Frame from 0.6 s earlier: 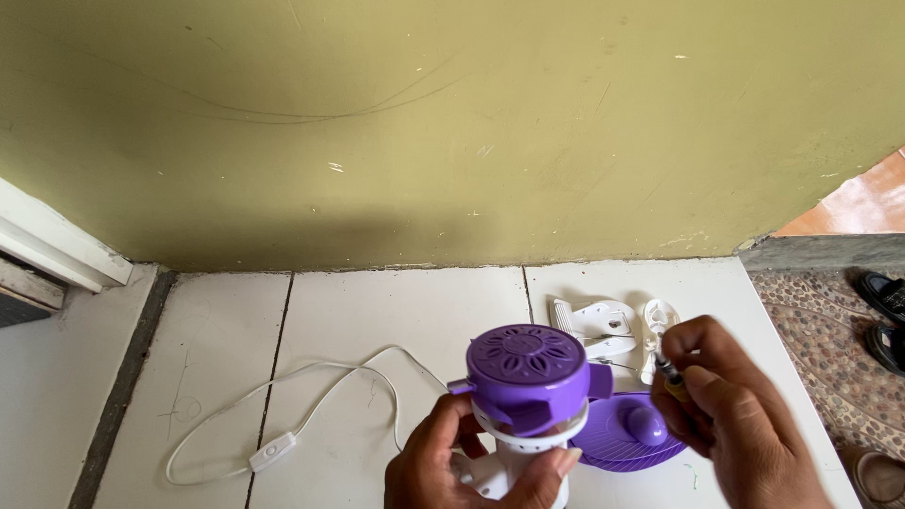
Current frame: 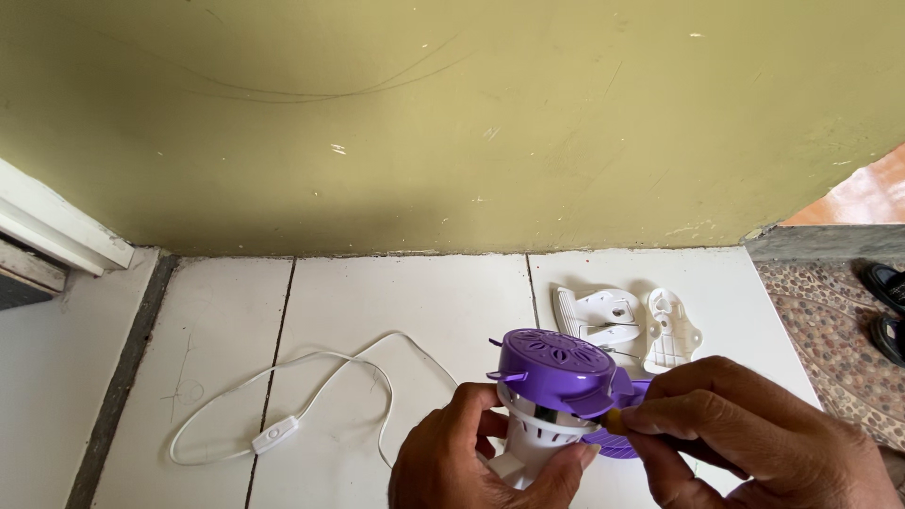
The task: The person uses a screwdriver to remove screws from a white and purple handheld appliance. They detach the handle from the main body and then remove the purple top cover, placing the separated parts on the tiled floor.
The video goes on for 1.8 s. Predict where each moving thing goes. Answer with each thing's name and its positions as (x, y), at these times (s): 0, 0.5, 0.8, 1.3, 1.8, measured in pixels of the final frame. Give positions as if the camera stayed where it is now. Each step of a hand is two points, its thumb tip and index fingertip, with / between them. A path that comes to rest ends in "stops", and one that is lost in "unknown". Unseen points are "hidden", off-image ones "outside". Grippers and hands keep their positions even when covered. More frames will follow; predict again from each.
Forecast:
small yellow-handled screwdriver: (611, 420) (611, 413) (646, 392) (617, 360) (624, 370)
left hand: (580, 463)/(524, 400) (582, 458)/(538, 413) (555, 421)/(528, 423) (526, 412)/(548, 398) (534, 438)/(543, 388)
right hand: (637, 447)/(633, 419) (656, 441)/(643, 421) (694, 406)/(692, 391) (650, 382)/(659, 359) (662, 384)/(673, 362)

